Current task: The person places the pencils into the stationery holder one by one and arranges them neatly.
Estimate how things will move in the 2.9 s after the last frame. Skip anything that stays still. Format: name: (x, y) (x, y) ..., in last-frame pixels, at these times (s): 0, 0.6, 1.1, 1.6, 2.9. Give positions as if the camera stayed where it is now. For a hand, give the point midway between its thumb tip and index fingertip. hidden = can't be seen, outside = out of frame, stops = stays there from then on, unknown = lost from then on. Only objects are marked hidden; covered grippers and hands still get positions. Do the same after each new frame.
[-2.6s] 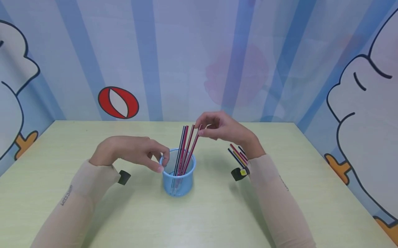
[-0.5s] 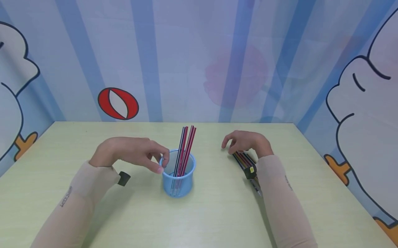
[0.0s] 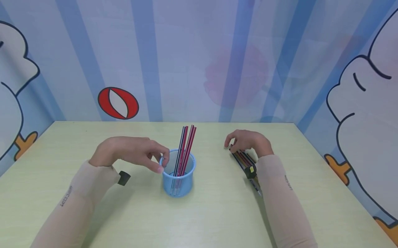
dark blue striped pencil: (244, 168) (238, 168) (235, 168) (235, 164) (212, 147)
right hand: (226, 148) (220, 151) (213, 152) (210, 142) (213, 117)

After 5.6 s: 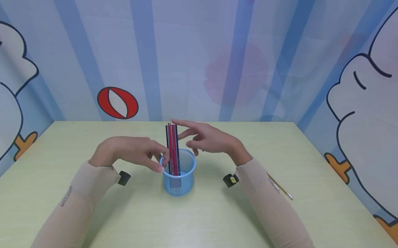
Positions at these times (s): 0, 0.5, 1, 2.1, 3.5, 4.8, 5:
yellow pencil: hidden hidden (247, 166) (247, 166) (245, 169) (223, 150) (221, 147)
right hand: (180, 132) (185, 130) (196, 133) (225, 142) (225, 151) (210, 124) (211, 119)

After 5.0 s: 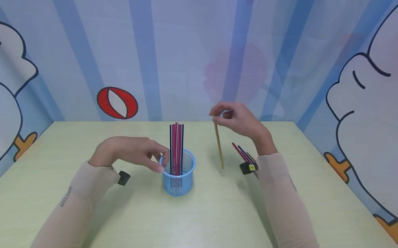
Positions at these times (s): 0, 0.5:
yellow pencil: (219, 145) (214, 137)
right hand: (211, 119) (218, 107)

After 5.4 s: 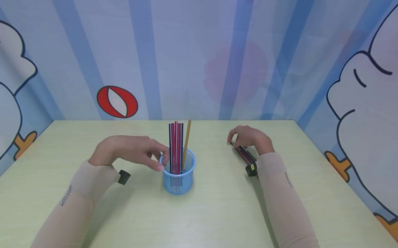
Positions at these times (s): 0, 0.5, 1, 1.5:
red striped pencil: (248, 162) (243, 163) (241, 164) (235, 160)
right hand: (228, 143) (224, 145) (221, 145) (215, 141)

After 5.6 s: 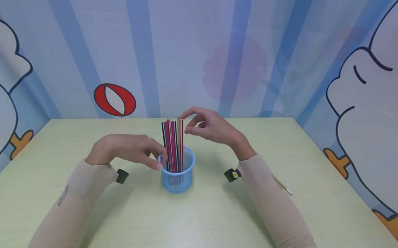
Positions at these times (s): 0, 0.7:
right hand: (185, 125) (203, 120)

